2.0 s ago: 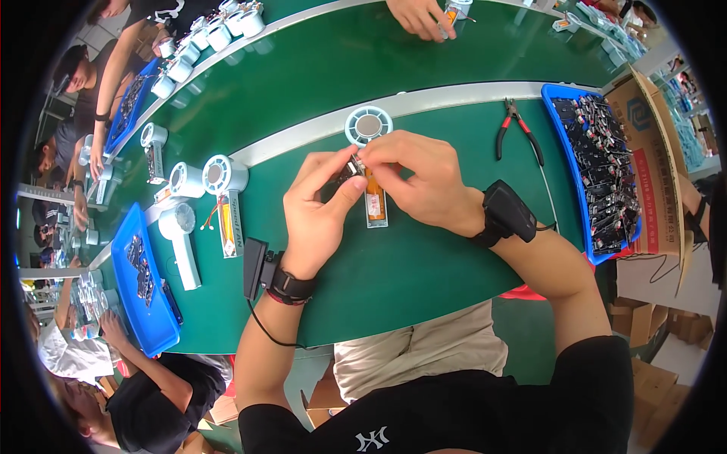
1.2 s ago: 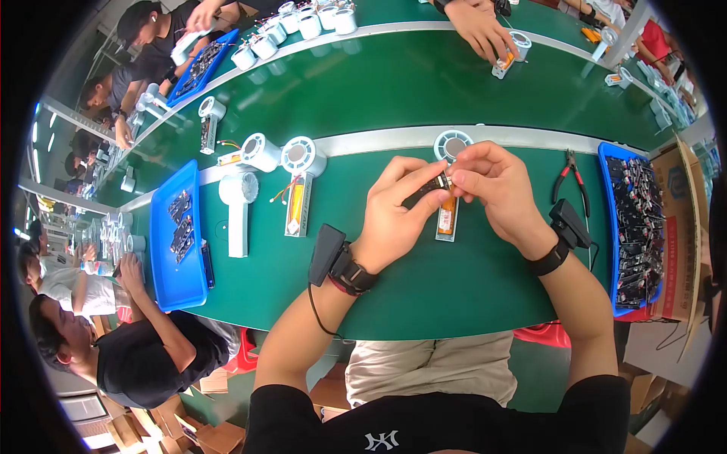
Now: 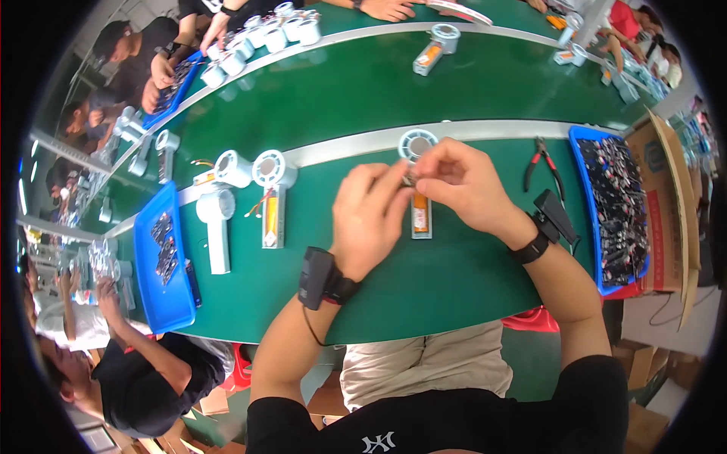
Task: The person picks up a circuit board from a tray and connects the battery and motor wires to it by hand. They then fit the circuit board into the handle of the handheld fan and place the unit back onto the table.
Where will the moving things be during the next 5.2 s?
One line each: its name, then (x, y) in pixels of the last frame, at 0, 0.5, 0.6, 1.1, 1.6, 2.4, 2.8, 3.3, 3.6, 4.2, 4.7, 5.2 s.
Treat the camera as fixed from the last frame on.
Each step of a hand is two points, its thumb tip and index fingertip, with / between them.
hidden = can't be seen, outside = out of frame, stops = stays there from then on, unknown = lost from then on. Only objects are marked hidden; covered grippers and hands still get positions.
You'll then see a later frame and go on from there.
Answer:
narrow black circuit board: (401, 182) (380, 188) (381, 186) (392, 195) (397, 193) (409, 192) (412, 188) (434, 187) hidden hidden hidden (394, 171)
pale blue handheld fan with open handle: (435, 49) (435, 49) (435, 49) (435, 49) (435, 49) (435, 49) (435, 49) (435, 49) (435, 49) (342, 85) (319, 176) (312, 178)
left hand: (404, 191)/(403, 164) (394, 193)/(399, 168) (395, 192)/(400, 168) (403, 200)/(410, 176) (407, 198)/(414, 171) (412, 200)/(421, 175) (420, 196)/(423, 171) (442, 199)/(441, 173) (448, 194)/(448, 171) (450, 198)/(451, 178) (430, 194)/(434, 168) (409, 180)/(409, 163)
right hand: (420, 186)/(426, 173) (430, 191)/(425, 185) (426, 189)/(422, 183) (421, 196)/(418, 191) (420, 183)/(417, 180) (424, 192)/(427, 177) (433, 185)/(435, 169) unknown

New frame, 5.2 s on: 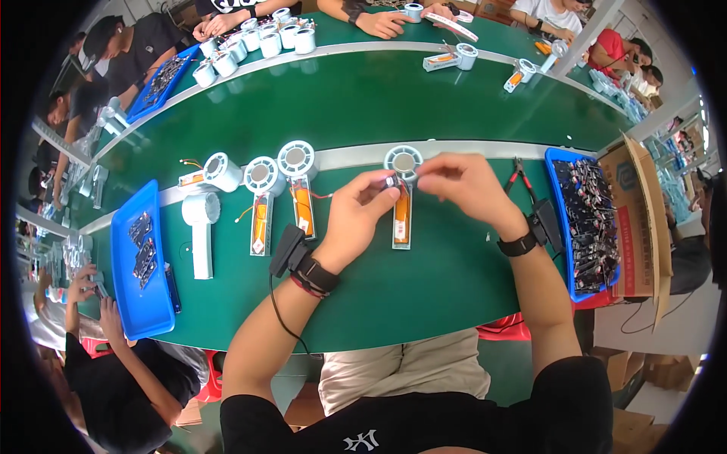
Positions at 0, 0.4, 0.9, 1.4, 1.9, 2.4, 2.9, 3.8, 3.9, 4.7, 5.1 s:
pale blue handheld fan with open handle: (402, 195) (402, 195) (416, 195) (412, 195) (414, 198) (417, 195) (421, 197) (433, 198) (432, 199) (391, 170) (444, 99)
narrow black circuit board: (381, 185) (386, 199) (393, 198) (388, 199) (393, 203) (395, 204) (404, 204) (439, 218) (439, 218) (393, 189) (442, 115)
left hand: (395, 193)/(395, 178) (405, 201)/(404, 185) (406, 203)/(404, 192) (406, 203)/(402, 193) (409, 206)/(401, 194) (407, 208)/(400, 194) (408, 211)/(403, 198) (411, 200)/(400, 192) (412, 199)/(401, 191) (419, 192)/(406, 189) (427, 197)/(422, 193)
right hand: (423, 181)/(422, 173) (412, 203)/(414, 194) (419, 194)/(417, 188) (418, 198)/(417, 191) (422, 195)/(420, 189) (428, 202)/(418, 187) (424, 192)/(420, 184) (422, 190)/(422, 188) (422, 189)/(422, 188) (427, 173)/(442, 169) (456, 103)/(470, 110)

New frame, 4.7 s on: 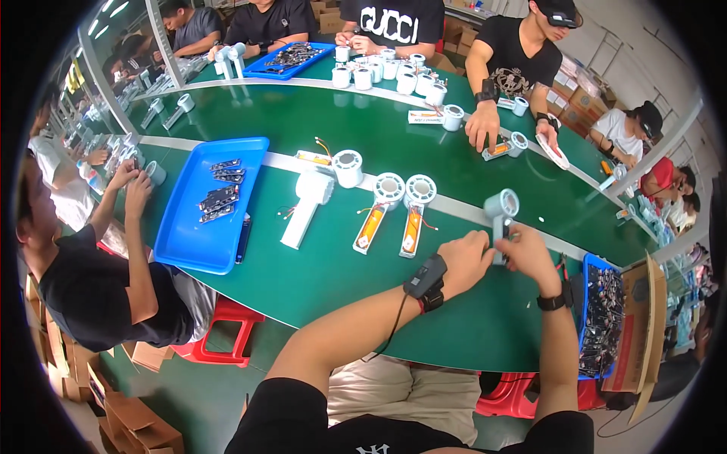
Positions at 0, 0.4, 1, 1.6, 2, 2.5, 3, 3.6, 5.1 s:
pale blue handheld fan with open handle: (500, 225) (535, 189) (500, 159) stops
narrow black circuit board: (500, 237) (527, 199) (431, 146) stops
pale blue handheld fan with open handle: (436, 117) (436, 117) (421, 107) (451, 171) (444, 211) stops
pale blue handheld fan with open handle: (504, 148) (504, 148) (504, 148) (504, 148) (504, 148) (454, 129) (504, 229) (504, 253) (496, 243)
left hand: (492, 252)/(483, 247) (495, 259)/(492, 254) (492, 254)/(493, 242) (496, 260)/(498, 254) (494, 262)/(495, 256) (488, 257)/(488, 248) (507, 272)/(514, 259) (484, 273)/(497, 265) (497, 241)/(492, 222)
right hand: (501, 241)/(510, 242) (532, 195)/(539, 204) (430, 116)/(424, 100) (464, 168)/(458, 158) (455, 161)/(449, 156) (444, 119)/(447, 125) (497, 248)/(496, 233) (608, 275)/(607, 262) (500, 238)/(500, 229)

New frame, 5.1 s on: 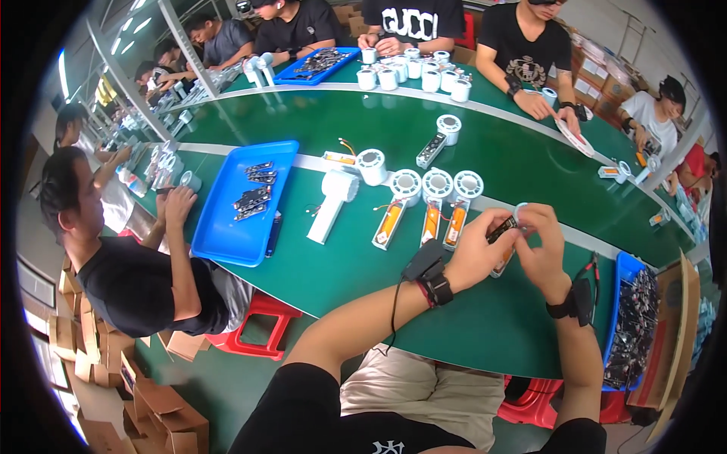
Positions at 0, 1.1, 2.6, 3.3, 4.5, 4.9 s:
narrow black circuit board: (502, 229) (496, 235) (492, 237) (496, 234) (481, 244) (483, 245)
left hand: (515, 237)/(510, 218) (505, 240)/(501, 222) (494, 240)/(502, 230) (499, 239)/(503, 226) (495, 229)/(503, 233) (494, 231)/(504, 231)
right hand: (519, 234)/(517, 225) (520, 237)/(516, 224) (508, 240)/(510, 233) (510, 242)/(514, 237) (502, 251)/(507, 241) (500, 246)/(505, 241)

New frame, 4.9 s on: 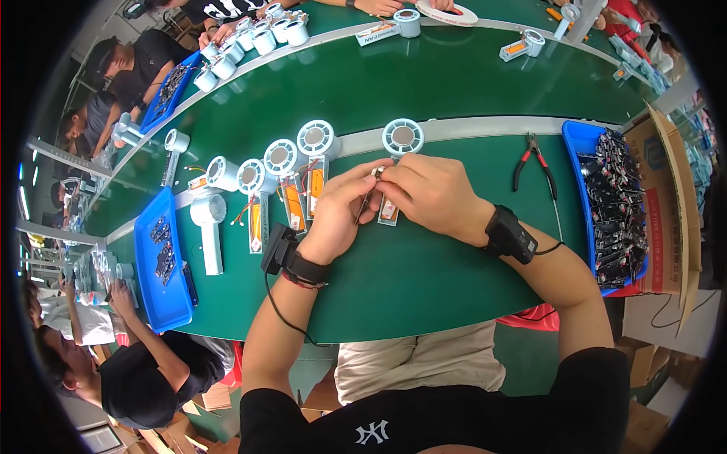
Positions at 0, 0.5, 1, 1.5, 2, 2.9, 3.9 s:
narrow black circuit board: (367, 194) (372, 178) (376, 177) (373, 180) (369, 183) (385, 183) (399, 183)
left hand: (369, 175)/(390, 163) (378, 181)/(385, 156) (380, 184)/(386, 153) (379, 185)/(386, 155) (382, 186)/(388, 155) (388, 191)/(389, 161) (391, 194)/(397, 165)
right hand: (388, 186)/(389, 179) (397, 175)/(395, 170) (399, 172)/(402, 166) (398, 164)/(394, 158) (406, 174)/(409, 176) (401, 174)/(416, 166) (410, 167)/(404, 157)

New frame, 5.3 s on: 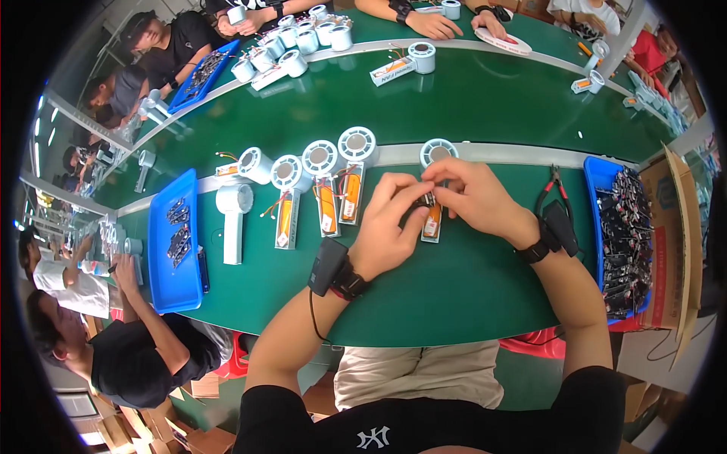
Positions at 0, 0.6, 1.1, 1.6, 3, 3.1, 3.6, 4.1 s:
narrow black circuit board: (419, 204) (408, 201) (411, 196) (425, 193) (432, 190) (433, 190) (435, 193) (435, 218)
left hand: (422, 208)/(429, 183) (416, 204)/(423, 179) (418, 202)/(425, 178) (426, 203)/(437, 181) (443, 192)/(445, 179) (443, 192)/(442, 180) (446, 197)/(445, 186) (434, 197)/(437, 190)
right hand: (435, 191)/(427, 179) (432, 186)/(422, 170) (432, 181)/(423, 162) (448, 189)/(453, 175) (455, 182)/(455, 177) (456, 184)/(454, 178) (460, 192)/(458, 184) (461, 201)/(460, 192)

